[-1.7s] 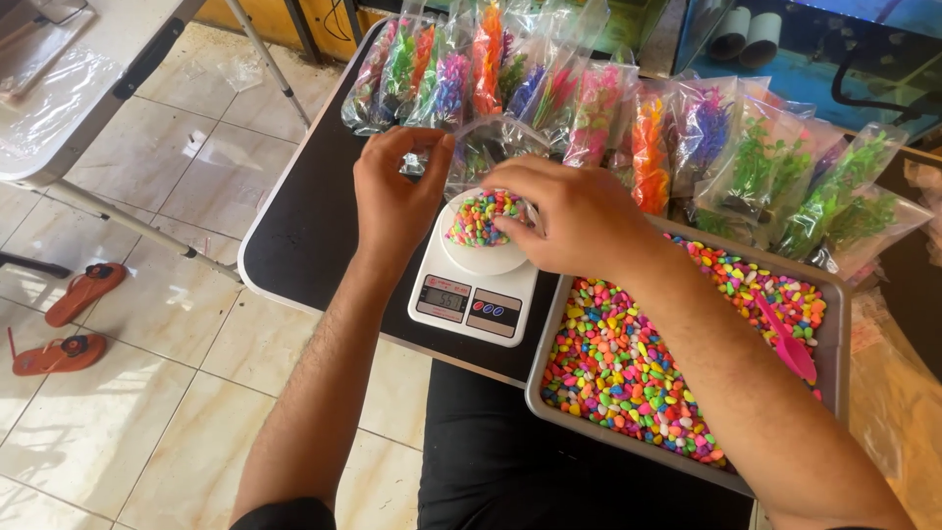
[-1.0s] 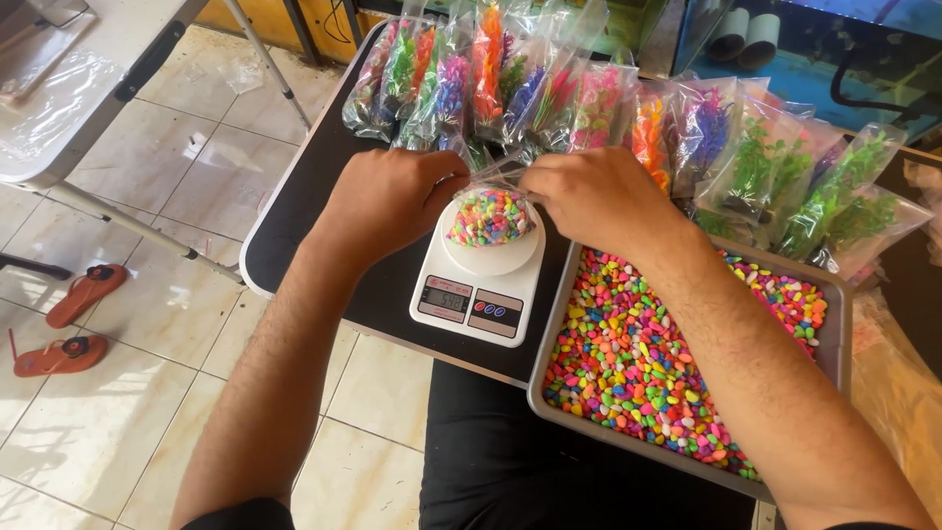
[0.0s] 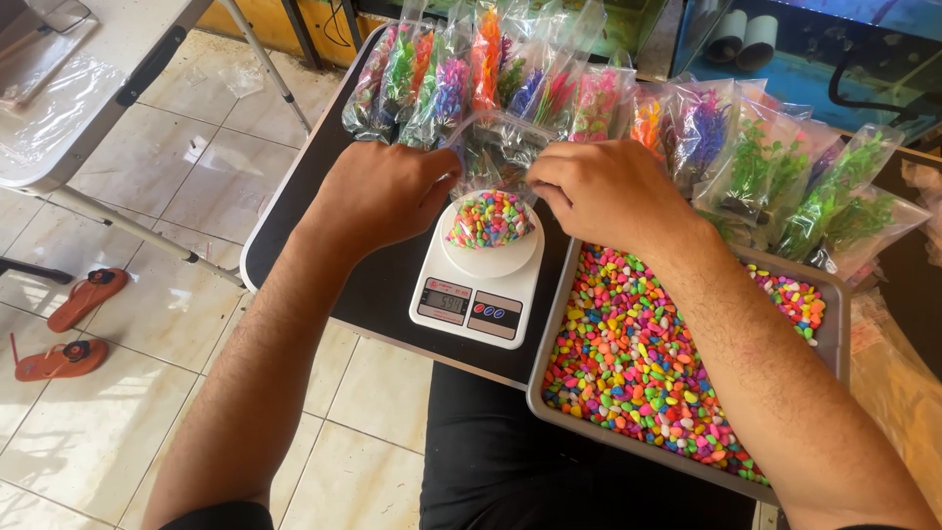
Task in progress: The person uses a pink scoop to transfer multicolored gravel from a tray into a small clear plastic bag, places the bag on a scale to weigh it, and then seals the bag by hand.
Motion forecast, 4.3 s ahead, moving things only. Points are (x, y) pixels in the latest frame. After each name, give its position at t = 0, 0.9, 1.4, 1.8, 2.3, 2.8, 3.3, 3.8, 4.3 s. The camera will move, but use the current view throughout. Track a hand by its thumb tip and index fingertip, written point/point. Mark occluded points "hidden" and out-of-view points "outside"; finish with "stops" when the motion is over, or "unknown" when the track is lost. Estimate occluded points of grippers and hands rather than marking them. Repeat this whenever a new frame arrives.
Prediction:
pink plastic scoop: (786, 340) (786, 340) (798, 325) (792, 334) (757, 304) (689, 277) (706, 264) (544, 124) (533, 125)
left hand: (446, 183)/(452, 168) (402, 340)/(419, 337) (521, 427)/(512, 433) (522, 426)/(513, 432) (535, 445)/(523, 447) (623, 426)/(612, 383) (622, 425)/(609, 397) stops
right hand: (540, 186)/(538, 187) (788, 315)/(781, 302) (780, 370)/(784, 369) (818, 350)/(793, 317) (787, 328)/(772, 304) (718, 292)/(701, 300) (722, 265)/(723, 296) (560, 124)/(576, 161) (561, 129)/(561, 140)

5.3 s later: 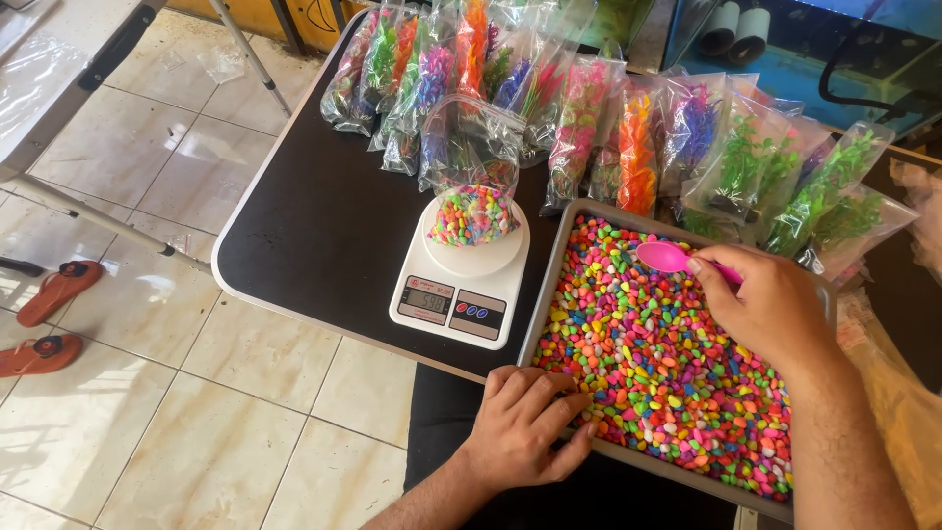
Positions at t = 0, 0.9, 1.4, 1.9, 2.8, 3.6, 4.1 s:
pink plastic scoop: (681, 261) (673, 276) (691, 260) (699, 253) (696, 255) (676, 260) (677, 271)
right hand: (698, 267)/(689, 267) (690, 279)/(685, 297) (705, 260)/(693, 263) (717, 252)/(705, 258) (713, 256)/(699, 256) (692, 274)/(682, 250) (684, 286)/(678, 256)

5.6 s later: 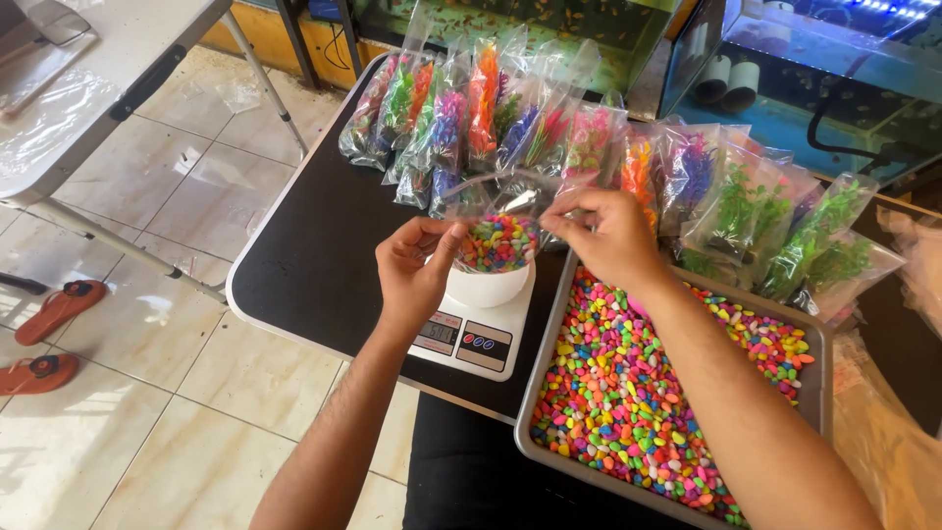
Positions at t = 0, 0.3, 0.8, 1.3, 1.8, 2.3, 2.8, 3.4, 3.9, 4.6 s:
clear zip bag of multicolored gravel: (497, 228) (606, 269) (662, 330) (669, 335) (656, 339) (501, 275) (383, 201) (394, 200) (394, 202) (412, 197)
left hand: (471, 226)/(470, 225) (561, 240)/(561, 230) (626, 296)/(640, 283) (624, 298)/(640, 297) (648, 316)/(651, 310) (457, 238)/(456, 253) (342, 167)/(339, 182) (358, 159)/(371, 159) (369, 200)/(370, 176) (407, 218)/(377, 183)
right hand: (547, 225)/(547, 217) (676, 252)/(676, 243) (731, 334)/(735, 313) (748, 328)/(731, 333) (714, 343)/(718, 337) (655, 342)/(643, 336) (669, 340)/(662, 331) (666, 344)/(657, 337) (669, 344)/(659, 336) (826, 400)/(823, 394)

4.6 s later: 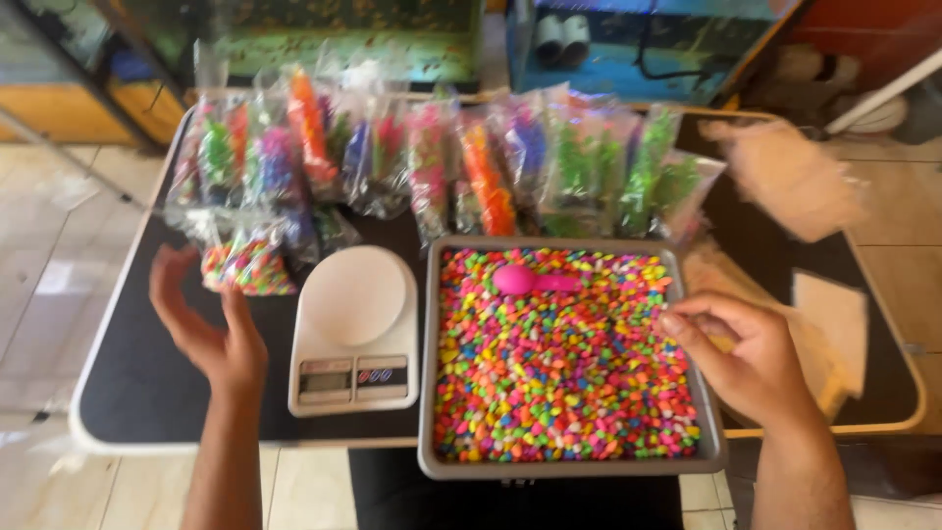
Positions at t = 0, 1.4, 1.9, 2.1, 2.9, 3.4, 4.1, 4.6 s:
pink plastic scoop: (533, 281) (533, 281) (533, 281) (533, 281) (533, 281) (544, 285) (543, 282) (568, 287)
small clear zip bag: hidden (718, 384) (571, 388) (557, 377) (513, 338) (507, 359) (511, 356) (515, 357)
left hand: (234, 285)/(184, 260) (561, 400)/(557, 368) (516, 354)/(524, 356) (520, 352)/(528, 357) (483, 330)/(487, 337) (472, 327)/(485, 363) (470, 328)/(482, 361) (466, 327)/(484, 352)
right hand: (671, 322)/(669, 317) (696, 364)/(701, 366) (581, 349)/(589, 313) (586, 349)/(582, 351) (602, 331)/(591, 318) (570, 305)/(562, 290) (591, 292)/(556, 280) (613, 293)/(578, 287)

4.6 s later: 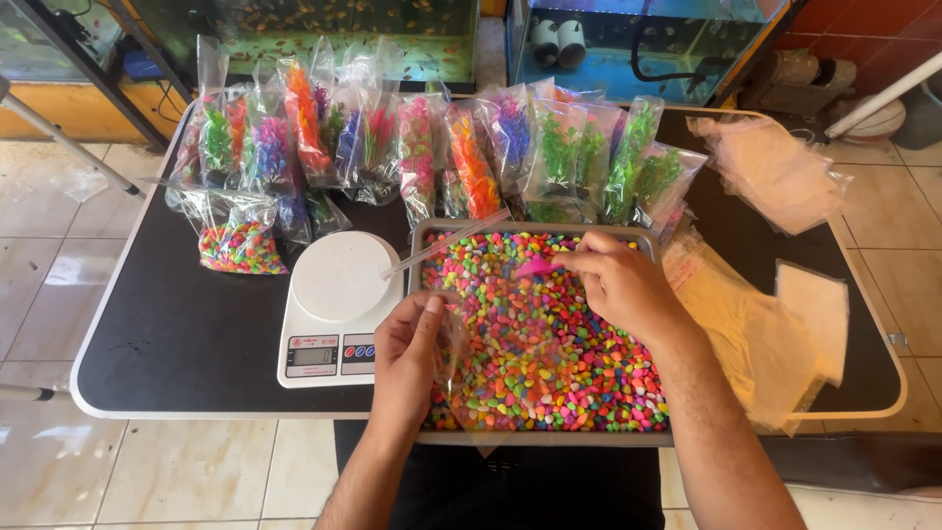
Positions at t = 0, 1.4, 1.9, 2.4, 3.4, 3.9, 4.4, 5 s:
pink plastic scoop: (545, 266) (594, 287) (594, 287) (594, 287) (601, 301) (580, 317) (660, 287) (621, 224)
small clear zip bag: (486, 327) (491, 327) (489, 324) (494, 324) (469, 281) (450, 256) (515, 292) (572, 306)
left hand: (439, 296)/(456, 322) (444, 303)/(464, 320) (445, 302)/(463, 318) (446, 306)/(466, 306) (431, 265)/(449, 261) (403, 258)/(427, 264) (485, 277)/(492, 286) (547, 290)/(546, 295)
right hand: (587, 272)/(555, 266) (643, 348)/(623, 331) unknown

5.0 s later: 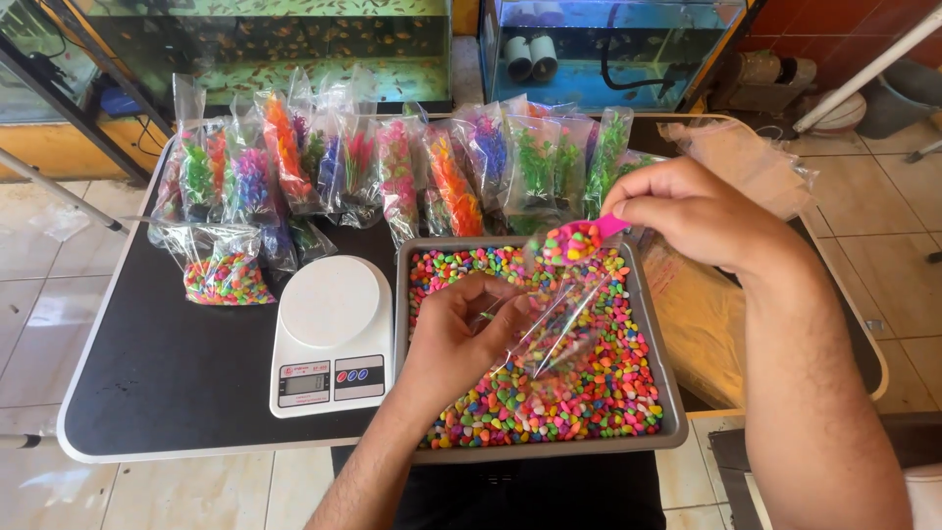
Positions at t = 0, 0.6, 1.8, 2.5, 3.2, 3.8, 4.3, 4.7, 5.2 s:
pink plastic scoop: (593, 234) (586, 258) (631, 282) (579, 338) (615, 319) (533, 204) (511, 234) (599, 228) (599, 286)
small clear zip bag: (552, 317) (553, 320) (494, 269) (494, 257) (502, 265) (494, 276) (494, 274) (493, 281) (456, 273)
left hand: (526, 303)/(526, 308) (514, 269)/(539, 270) (448, 274)/(468, 243) (481, 284)/(479, 253) (459, 281)/(483, 267) (456, 285)/(481, 265) (449, 284)/(462, 242) (465, 286)/(484, 264) (470, 282)/(474, 282)
right hand: (614, 210)/(597, 229) (599, 242)/(600, 274) (667, 291)/(638, 276) (600, 342)/(580, 337) (642, 312)/(620, 314) (563, 182)/(543, 193) (556, 231)/(524, 229) (637, 233)/(617, 226) (619, 297)/(604, 287)

